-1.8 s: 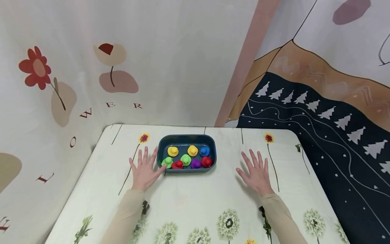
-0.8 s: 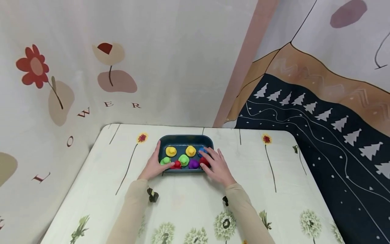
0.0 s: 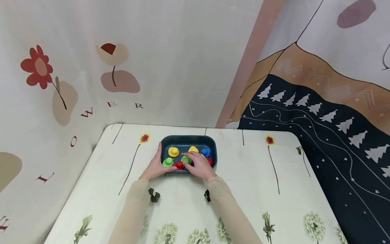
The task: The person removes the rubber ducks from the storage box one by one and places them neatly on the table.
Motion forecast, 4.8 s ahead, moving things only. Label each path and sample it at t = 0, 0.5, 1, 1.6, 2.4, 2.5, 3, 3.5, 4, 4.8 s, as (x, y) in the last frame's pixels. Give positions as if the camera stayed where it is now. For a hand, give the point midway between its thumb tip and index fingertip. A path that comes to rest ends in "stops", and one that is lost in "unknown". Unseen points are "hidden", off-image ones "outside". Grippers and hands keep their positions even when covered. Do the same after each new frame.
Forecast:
green rubber duck: (186, 160) (186, 161) (186, 160) (188, 161) (199, 156) (201, 155) (211, 152) (221, 151) (226, 154) (227, 155)
right hand: (176, 159) (178, 162) (179, 162) (181, 160) (193, 155) (195, 155) (206, 151) (216, 150) (221, 153) (222, 153)

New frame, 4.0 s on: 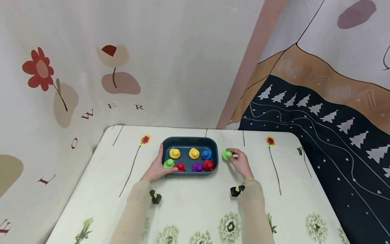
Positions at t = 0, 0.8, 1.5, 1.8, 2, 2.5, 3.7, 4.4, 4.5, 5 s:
right hand: (222, 153) (223, 154) (227, 150) (226, 148) (224, 149) (212, 153) (196, 165) (190, 166) (189, 167) (186, 166)

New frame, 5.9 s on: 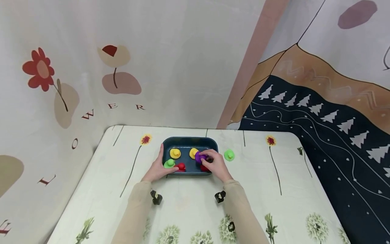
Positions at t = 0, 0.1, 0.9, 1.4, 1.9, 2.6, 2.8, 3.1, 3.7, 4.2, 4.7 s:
purple rubber duck: (200, 157) (202, 156) (214, 153) (222, 154) (230, 154) (240, 158) stops
right hand: (194, 158) (196, 156) (210, 154) (218, 155) (226, 155) (236, 158) (237, 158) (237, 158) (236, 156) (237, 155) (240, 153)

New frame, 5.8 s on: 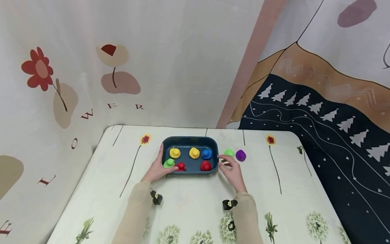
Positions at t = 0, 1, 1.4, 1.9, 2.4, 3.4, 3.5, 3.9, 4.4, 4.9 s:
red rubber duck: (206, 166) (205, 166) (203, 167) (203, 167) (203, 165) (217, 156) (219, 156) (229, 159) (240, 162) (250, 164)
right hand: (213, 161) (202, 166) (199, 166) (197, 167) (197, 164) (213, 157) (216, 158) (224, 161) (235, 164) (247, 165)

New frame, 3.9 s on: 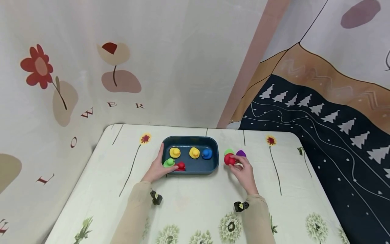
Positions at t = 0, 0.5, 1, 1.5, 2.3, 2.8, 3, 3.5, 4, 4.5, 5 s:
red rubber duck: (230, 159) (241, 163) (251, 165) (255, 162) (253, 157) stops
right hand: (225, 162) (236, 164) (247, 166) (252, 163) (250, 157) (250, 156) (249, 156) (252, 152) (243, 152) (224, 156) (208, 156)

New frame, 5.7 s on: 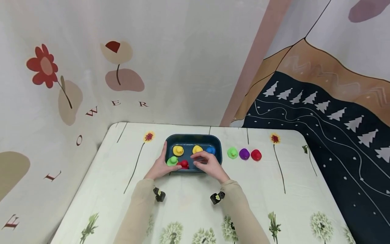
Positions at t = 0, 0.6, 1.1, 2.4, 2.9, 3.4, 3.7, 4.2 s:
red rubber duck: (183, 164) (183, 164) (183, 164) (184, 163) (194, 158) (214, 154) (224, 155) (243, 161)
right hand: (188, 161) (178, 160) (179, 162) (179, 164) (189, 158) (211, 154) (221, 156) (241, 162)

